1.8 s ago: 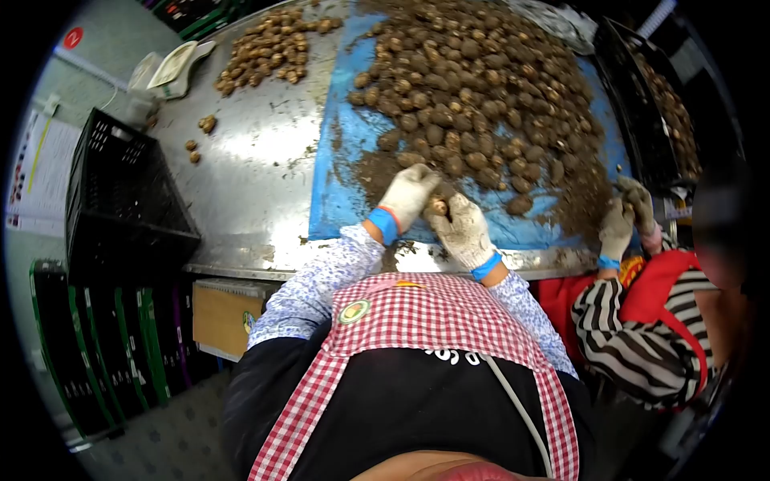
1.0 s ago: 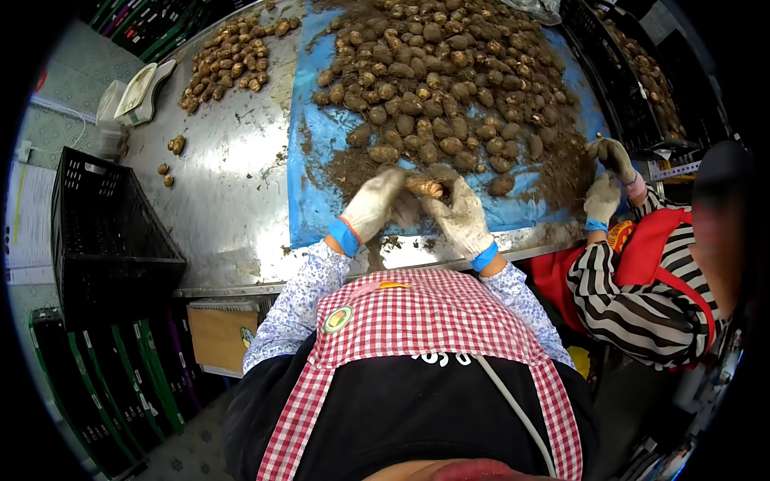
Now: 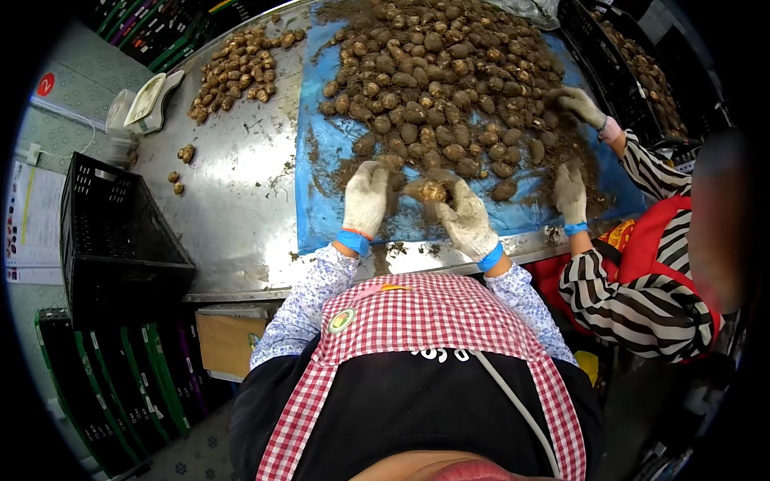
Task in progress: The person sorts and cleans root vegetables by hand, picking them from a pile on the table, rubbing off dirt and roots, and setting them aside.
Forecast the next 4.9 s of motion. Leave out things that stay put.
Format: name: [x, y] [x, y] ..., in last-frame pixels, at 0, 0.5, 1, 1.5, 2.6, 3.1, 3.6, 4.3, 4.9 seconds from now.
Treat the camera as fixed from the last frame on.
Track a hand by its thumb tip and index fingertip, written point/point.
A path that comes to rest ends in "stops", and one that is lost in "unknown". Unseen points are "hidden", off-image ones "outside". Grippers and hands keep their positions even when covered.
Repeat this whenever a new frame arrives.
oblong taro with pale tip: [426, 191] [424, 195] [418, 197] [311, 132] [217, 129] stops
small muddy taro: hidden hidden hidden hidden hidden [437, 103] [472, 175] [441, 214] [434, 212]
left hand: [384, 174]/[384, 168] [400, 155]/[403, 158] [404, 166]/[412, 171] [289, 106]/[305, 102] [396, 115]/[393, 110] [398, 141]/[403, 135] [456, 175]/[465, 174] [434, 201]/[446, 220] [426, 191]/[429, 210]
right hand: [434, 202]/[437, 174] [430, 204]/[435, 173] [420, 192]/[417, 179] [452, 110]/[454, 111] [457, 92]/[462, 92] [444, 113]/[449, 93] [463, 196]/[468, 190] [443, 212]/[444, 207] [505, 201]/[493, 197]

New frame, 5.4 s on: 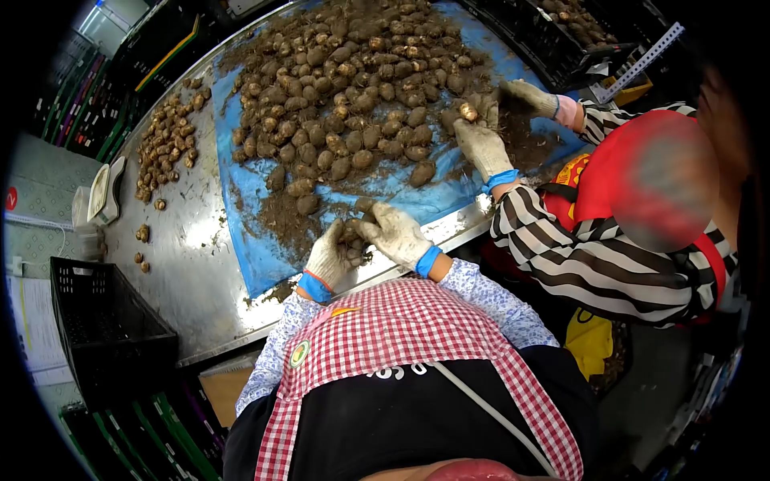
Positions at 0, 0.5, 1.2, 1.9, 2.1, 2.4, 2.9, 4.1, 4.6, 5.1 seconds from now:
small muddy taro: [353, 236] [350, 221] [354, 204] [371, 176] [372, 214] [335, 229] [329, 117] [352, 192] [337, 190] [347, 191]
left hand: [338, 219]/[358, 227] [338, 211]/[354, 216] [345, 197]/[349, 201] [356, 176]/[351, 166] [364, 206]/[365, 210] [319, 219]/[328, 220] [313, 118]/[323, 112] [335, 191]/[343, 183] [320, 189]/[332, 175] [331, 184]/[333, 184]
right hand: [361, 226]/[371, 217] [349, 230]/[355, 213] [367, 196]/[371, 196] [381, 168]/[374, 151] [379, 205]/[370, 191] [350, 212]/[347, 206] [373, 101]/[369, 92] [352, 198]/[359, 200] [366, 195]/[370, 191] [342, 204]/[350, 182]

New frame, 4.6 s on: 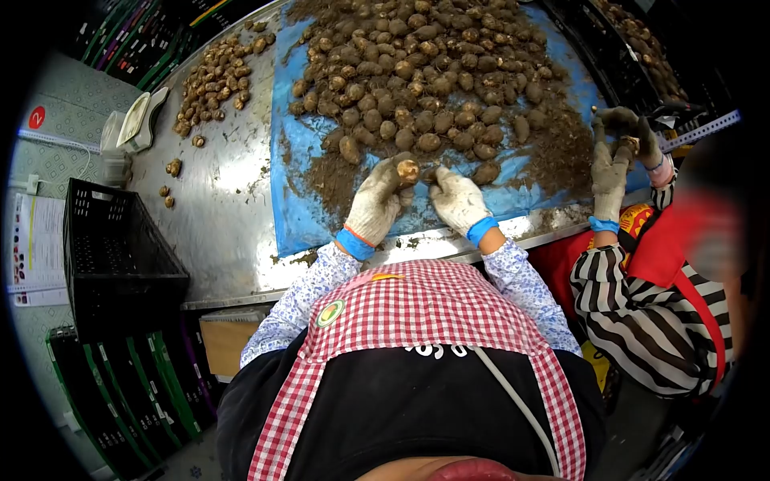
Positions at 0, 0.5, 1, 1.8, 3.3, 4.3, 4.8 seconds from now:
small muddy taro: [407, 172] [417, 176] [412, 180] [371, 184] [336, 181] [332, 197] [255, 155]
left hand: [389, 166]/[403, 155] [402, 164]/[402, 164] [394, 176]/[407, 170] [356, 192]/[360, 184] [322, 172]/[338, 166] [323, 187]/[326, 176] [247, 144]/[255, 146]
right hand: [431, 183]/[435, 179] [411, 189]/[422, 167] [413, 191]/[417, 164] [370, 191]/[372, 185] [387, 175]/[391, 167] [319, 211]/[342, 186] [339, 146]/[349, 133]

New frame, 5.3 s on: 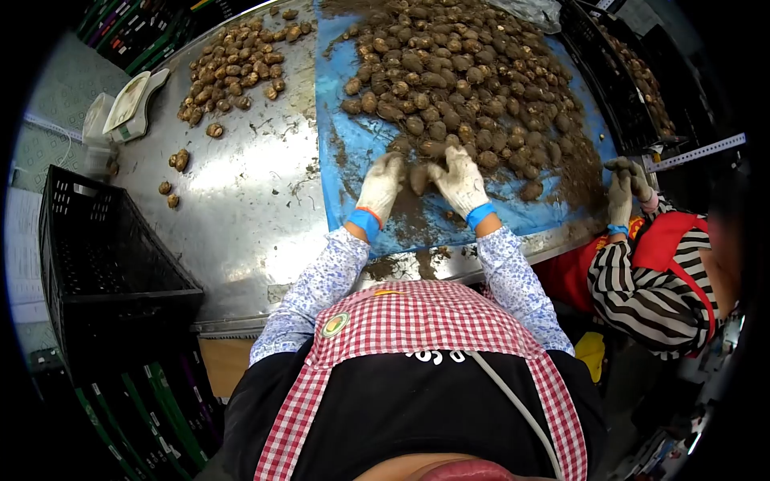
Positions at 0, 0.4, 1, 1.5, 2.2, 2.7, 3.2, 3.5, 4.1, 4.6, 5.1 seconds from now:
long brown taro: [420, 178] [414, 182] [428, 190] [419, 180] [431, 189] [431, 190] [424, 194] [429, 193] [417, 194] [332, 145] hidden
hairy oval taro: hidden hidden hidden hidden hidden hidden hidden hidden hidden [441, 139] [423, 165]
left hand: [394, 157]/[393, 152] [380, 178]/[382, 171] [424, 185]/[422, 184] [416, 173]/[421, 172] [420, 180]/[429, 177] [419, 194]/[421, 178] [398, 166]/[414, 168] [423, 194]/[426, 179] [405, 175]/[410, 169] [312, 128]/[332, 124] [390, 156]/[405, 158]
right hand: [433, 164]/[442, 153] [418, 181]/[423, 158] [441, 182]/[440, 165] [441, 186]/[436, 181] [456, 191]/[449, 174] [459, 168]/[449, 175] [437, 209]/[438, 185] [439, 203]/[441, 183] [427, 207]/[431, 176] [450, 155]/[447, 150] [433, 171]/[438, 143]

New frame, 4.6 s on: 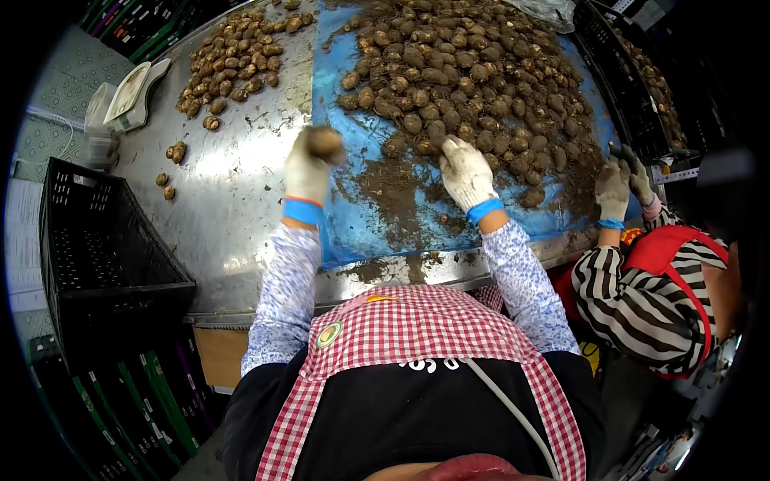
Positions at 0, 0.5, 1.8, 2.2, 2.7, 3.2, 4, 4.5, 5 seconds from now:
hairy oval taro: [438, 139] [415, 168] [426, 206] [431, 186] [427, 193] [415, 189] [424, 199] [413, 195] [437, 202]
left hand: [301, 127]/[323, 122] [381, 157]/[398, 159] [415, 180]/[419, 162] [408, 178]/[420, 172] [410, 180]/[422, 174] [401, 180]/[413, 172] [414, 190]/[414, 177] [396, 189]/[395, 171] [423, 203]/[423, 188]
right hand: [447, 158]/[443, 151] [425, 176]/[432, 145] [427, 190]/[417, 189] [430, 204]/[427, 196] [440, 188]/[437, 176] [449, 183]/[444, 173] [425, 204]/[426, 185] [443, 167]/[443, 167] [428, 170]/[430, 172]

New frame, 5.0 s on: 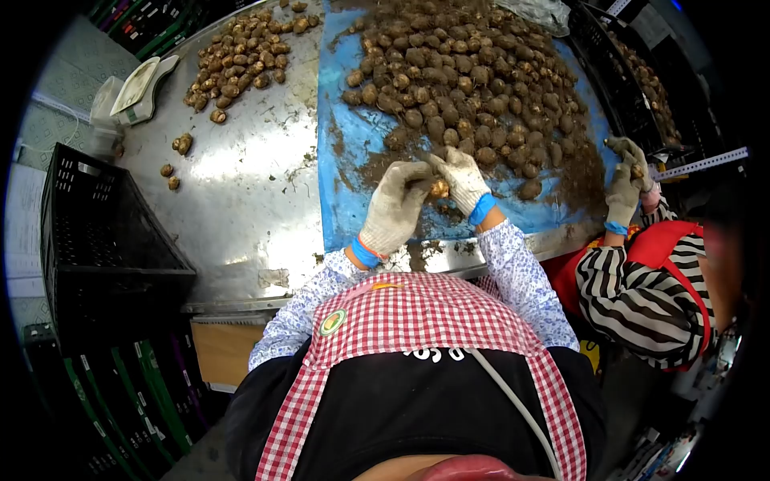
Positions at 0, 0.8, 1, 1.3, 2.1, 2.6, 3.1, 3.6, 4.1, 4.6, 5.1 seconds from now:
hairy oval taro: [437, 186] [432, 177] [434, 179] [441, 183] [423, 181] [418, 179] [342, 150] hidden hidden hidden hidden
brown taro with pale tip: hidden hidden hidden hidden hidden hidden hidden [446, 133] [430, 177] [416, 171] [410, 183]
left hand: [424, 183]/[424, 169] [409, 151]/[422, 156] [430, 177]/[429, 171] [431, 189]/[432, 165] [425, 192]/[427, 170] [408, 184]/[408, 168] [331, 137]/[349, 148] [390, 153]/[394, 147] [418, 170]/[429, 179] [399, 170]/[415, 158] [393, 173]/[417, 182]
right hand: [429, 157]/[431, 161] [443, 179]/[445, 171] [437, 182]/[442, 162] [459, 155]/[442, 163] [429, 160]/[436, 160] [423, 183]/[419, 175] [445, 144]/[461, 155] [445, 142]/[456, 126] [431, 176]/[434, 162] [436, 170]/[438, 166] [443, 178]/[443, 180]

